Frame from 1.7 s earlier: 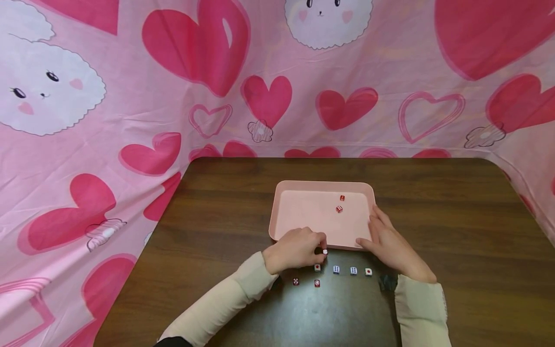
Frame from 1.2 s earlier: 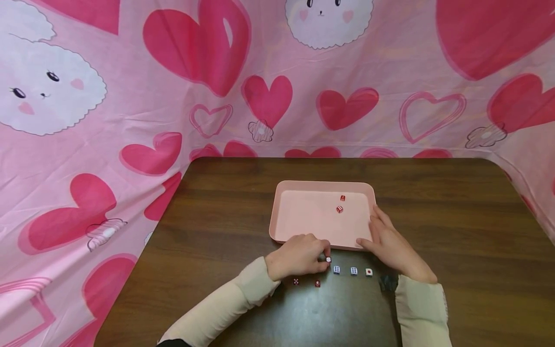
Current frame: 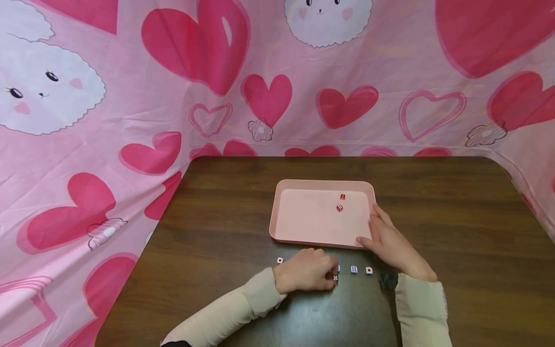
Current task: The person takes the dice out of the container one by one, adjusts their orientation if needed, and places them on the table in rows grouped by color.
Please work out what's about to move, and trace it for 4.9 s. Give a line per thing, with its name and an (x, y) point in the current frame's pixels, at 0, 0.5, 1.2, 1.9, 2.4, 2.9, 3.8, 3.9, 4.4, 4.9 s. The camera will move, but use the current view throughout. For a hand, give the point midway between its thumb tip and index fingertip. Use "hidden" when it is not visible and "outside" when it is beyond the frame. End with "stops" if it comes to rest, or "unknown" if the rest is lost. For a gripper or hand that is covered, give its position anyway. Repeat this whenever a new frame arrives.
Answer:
left hand: (335, 283) (336, 287) (336, 288) (336, 288) (336, 288) (335, 288) (330, 233) (330, 227) (332, 209) (338, 206)

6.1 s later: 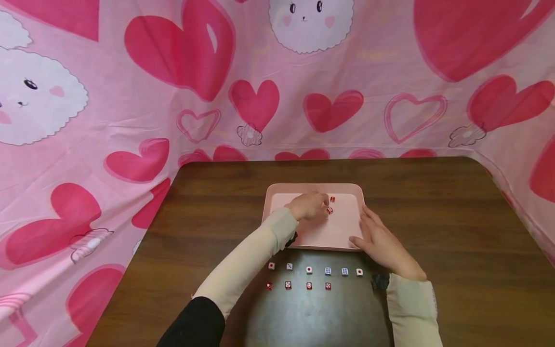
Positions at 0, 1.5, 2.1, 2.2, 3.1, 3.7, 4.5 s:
red die with white pips: (330, 210) (329, 213) (329, 214) (329, 214) (326, 212) (322, 211) (318, 215)
left hand: (329, 212) (330, 218) (330, 217) (330, 218) (326, 215) (323, 215) (317, 219)

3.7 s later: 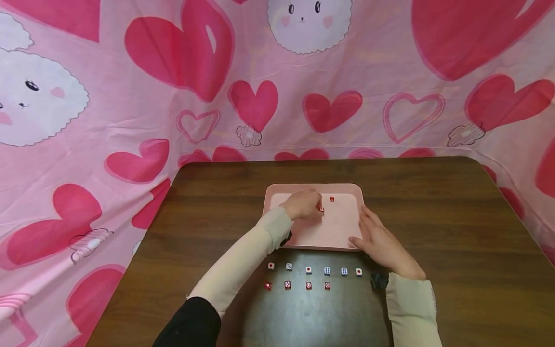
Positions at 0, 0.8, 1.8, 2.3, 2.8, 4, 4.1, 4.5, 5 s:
red die with white pips: (322, 211) (317, 215) (321, 228) (323, 234) (327, 243) (337, 266) (338, 270) (342, 280) (344, 284)
left hand: (322, 215) (317, 219) (319, 233) (322, 239) (326, 247) (336, 272) (337, 275) (342, 286) (343, 290)

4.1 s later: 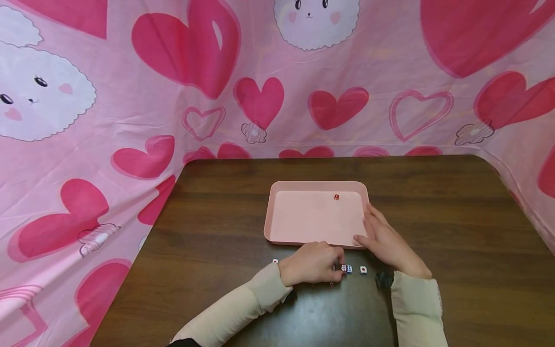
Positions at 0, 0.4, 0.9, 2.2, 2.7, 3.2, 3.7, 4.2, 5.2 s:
red die with white pips: (343, 268) (348, 278) (349, 283) stops
left hand: (342, 273) (347, 284) (348, 288) (347, 294) (346, 294) (345, 293) (345, 274) (331, 224) (332, 185)
right hand: (360, 225) (360, 226) (360, 225) (361, 226) (360, 225) (362, 225) (368, 222) stops

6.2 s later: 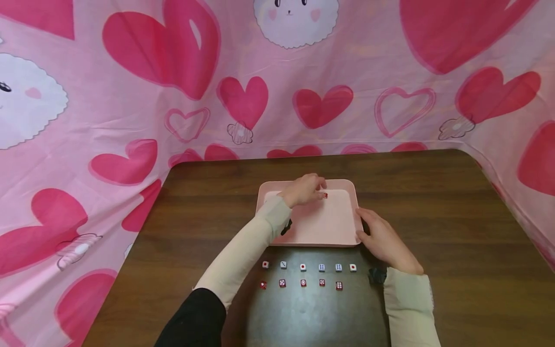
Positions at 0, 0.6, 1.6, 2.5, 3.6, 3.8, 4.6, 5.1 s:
red die with white pips: (325, 196) (325, 195) (322, 202) (322, 202) (321, 201) (320, 202) (318, 205) (318, 207)
left hand: (325, 193) (326, 198) (324, 206) (324, 206) (321, 205) (320, 205) (320, 209) (318, 211)

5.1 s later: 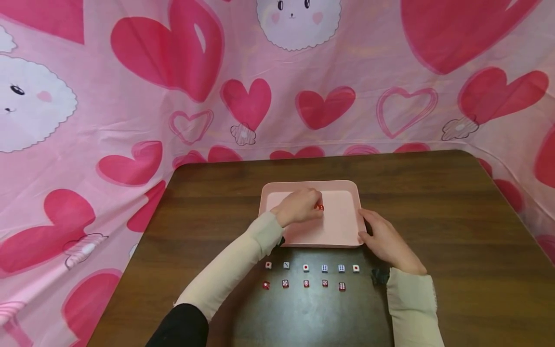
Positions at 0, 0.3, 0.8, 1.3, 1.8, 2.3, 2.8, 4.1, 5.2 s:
red die with white pips: (321, 207) (322, 211) (325, 219) (329, 228) (336, 239) (342, 249) (348, 258) (356, 277) (357, 283)
left hand: (321, 211) (322, 214) (324, 223) (330, 233) (335, 244) (343, 254) (348, 263) (357, 283) (356, 289)

